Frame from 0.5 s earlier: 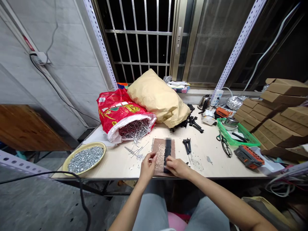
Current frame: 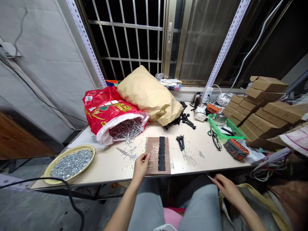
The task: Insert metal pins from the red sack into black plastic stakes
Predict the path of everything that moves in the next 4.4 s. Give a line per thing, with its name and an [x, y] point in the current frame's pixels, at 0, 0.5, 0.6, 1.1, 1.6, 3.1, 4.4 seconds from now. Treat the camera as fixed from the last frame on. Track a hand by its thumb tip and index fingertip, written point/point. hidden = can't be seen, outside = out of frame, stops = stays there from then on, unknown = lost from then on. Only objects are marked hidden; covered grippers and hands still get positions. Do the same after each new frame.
thin metal pin: [210, 178] [191, 163] [187, 161] [170, 148] [162, 152] [152, 154] [163, 167]
left hand: [150, 155]/[151, 156] [129, 153]/[129, 153] [126, 155]/[126, 155] [129, 148]/[131, 148] [138, 155]/[138, 157] [150, 153]/[145, 147] [143, 153]/[142, 151]
right hand: [212, 181]/[215, 186] [190, 155]/[185, 152] [184, 153]/[180, 152] [177, 146]/[171, 147] [167, 154]/[164, 153] [155, 155]/[157, 158] [167, 161]/[167, 164]

